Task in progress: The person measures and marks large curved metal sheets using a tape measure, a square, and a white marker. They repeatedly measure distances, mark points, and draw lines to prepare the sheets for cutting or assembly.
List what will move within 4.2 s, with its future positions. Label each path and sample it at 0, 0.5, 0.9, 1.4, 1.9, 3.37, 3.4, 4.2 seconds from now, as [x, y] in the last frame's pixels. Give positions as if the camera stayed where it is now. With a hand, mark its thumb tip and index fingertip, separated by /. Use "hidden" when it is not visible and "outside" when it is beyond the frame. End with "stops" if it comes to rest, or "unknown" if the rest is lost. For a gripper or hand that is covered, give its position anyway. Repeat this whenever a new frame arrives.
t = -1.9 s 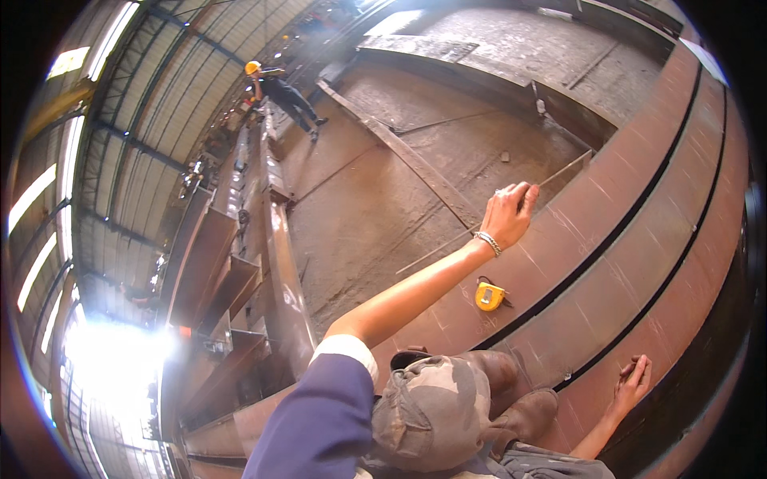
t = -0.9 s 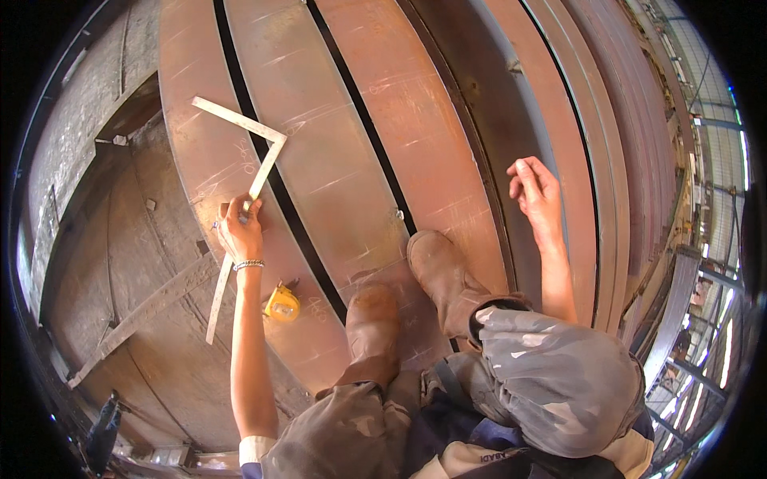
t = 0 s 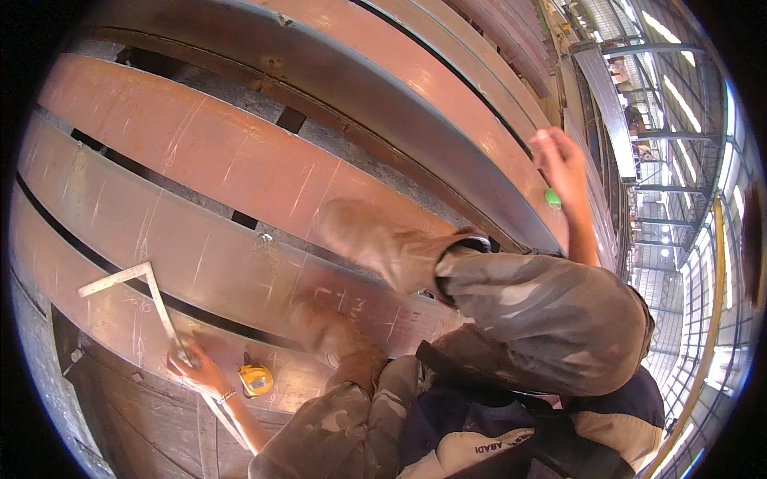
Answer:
steel L-shaped square: [162, 311] [176, 325] stops
yellow tape measure: [255, 380] [255, 380] [253, 379] [341, 277] [383, 255] [354, 250] [355, 250] [358, 244]
white marker stick: hidden hidden [551, 110] [388, 195] [389, 221] [380, 179] [381, 179] [388, 144]
left hand: [185, 339]/[169, 343] [224, 367]/[198, 365] [262, 375]/[231, 367] [342, 277]/[314, 261] [392, 252]/[369, 239] [358, 292]/[341, 268] [359, 292]/[341, 268] [357, 283]/[342, 272]
right hand: [540, 130]/[533, 140] [582, 90]/[576, 97] [530, 103]/[531, 107] [386, 211]/[386, 205] [385, 234]/[397, 230] [375, 187]/[382, 182] [375, 187]/[382, 182] [383, 140]/[372, 150]

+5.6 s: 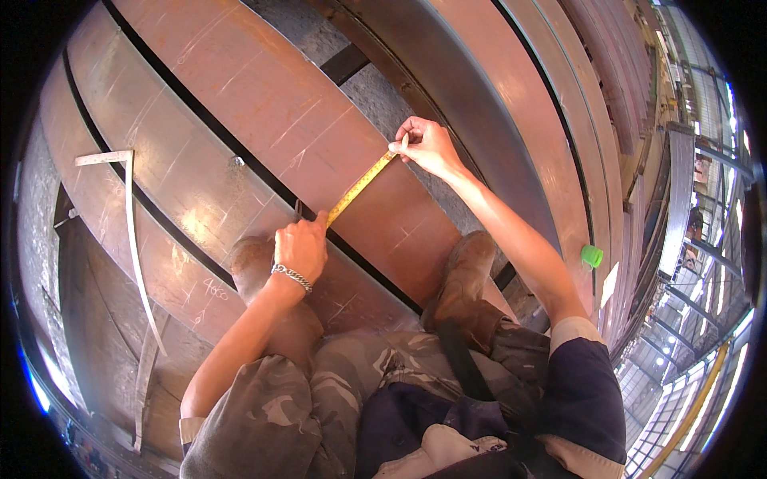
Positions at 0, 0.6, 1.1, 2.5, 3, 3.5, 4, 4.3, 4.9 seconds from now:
yellow tape measure: [343, 204] [342, 204] [340, 206] [336, 206] [337, 207] [328, 182] [301, 164] stops
white marker stick: [404, 144] [396, 123] [356, 154] [348, 157] [347, 127] [395, 58] [404, 57] stops
left hand: [315, 239]/[317, 223] [315, 247]/[313, 227] [314, 244]/[312, 227] [315, 232]/[308, 228] [312, 234]/[309, 228] [304, 210]/[299, 209] [279, 195]/[276, 189] stops
right hand: [391, 146]/[400, 142] [381, 130]/[378, 137] [352, 171]/[357, 171] [347, 174]/[356, 171] [334, 139]/[341, 134] [376, 65]/[378, 66] [386, 58]/[388, 62] stops

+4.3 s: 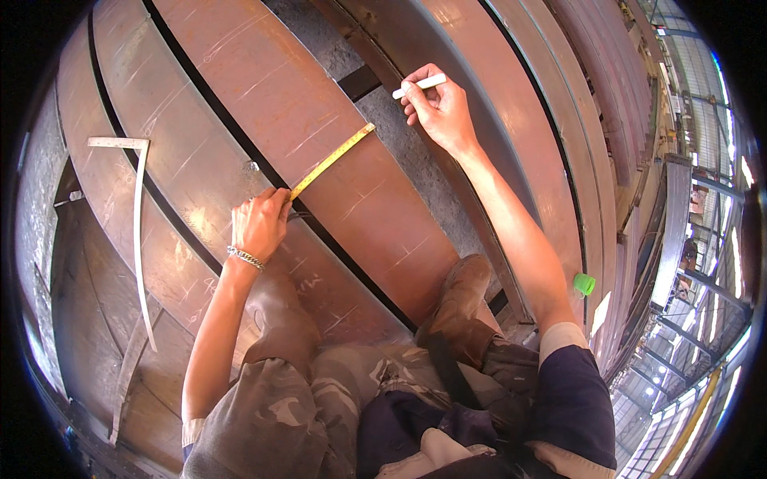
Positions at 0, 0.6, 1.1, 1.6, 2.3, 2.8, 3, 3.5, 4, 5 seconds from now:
yellow tape measure: [312, 177] [312, 177] [311, 177] [310, 180] [309, 179] [310, 178] [310, 178] [309, 179] [299, 187] [298, 188]
white marker stick: [419, 85] [419, 88] [416, 90] [354, 112] [348, 113] [348, 111] [355, 85] [358, 93] [305, 152] [295, 156]
right hand: [403, 85]/[405, 88] [402, 88]/[405, 91] [398, 93]/[398, 95] [346, 118]/[355, 120] [344, 122]/[352, 122] [343, 124]/[352, 121] [338, 98]/[347, 95] [344, 102]/[356, 105] [301, 163]/[305, 165] [295, 171]/[296, 163]

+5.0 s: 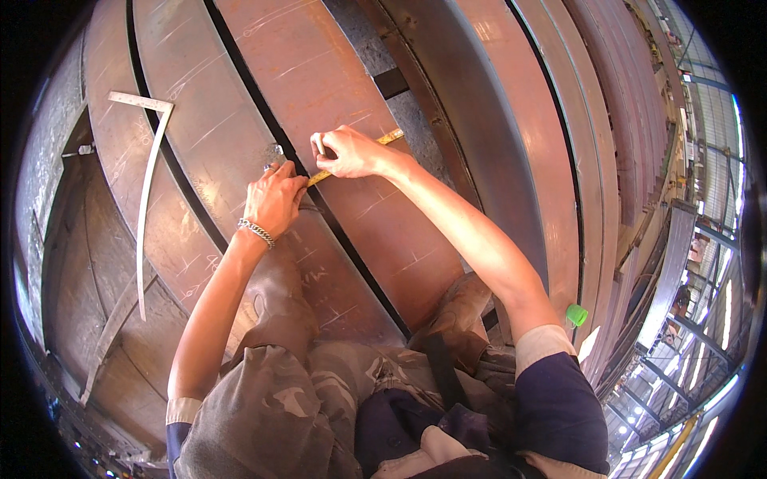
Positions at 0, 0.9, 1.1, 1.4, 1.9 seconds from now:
yellow tape measure: [318, 178] [325, 158] [322, 155] [320, 149] [319, 146]
white marker stick: [320, 146] [407, 69] [414, 69] [411, 71] hidden
left hand: [300, 190]/[303, 185] [292, 175]/[298, 166] [289, 175]/[294, 167] [286, 169]/[291, 160] [287, 166]/[292, 156]
right hand: [317, 161]/[319, 153] [390, 69]/[387, 68] [398, 67]/[395, 67] [396, 69]/[394, 71] unknown

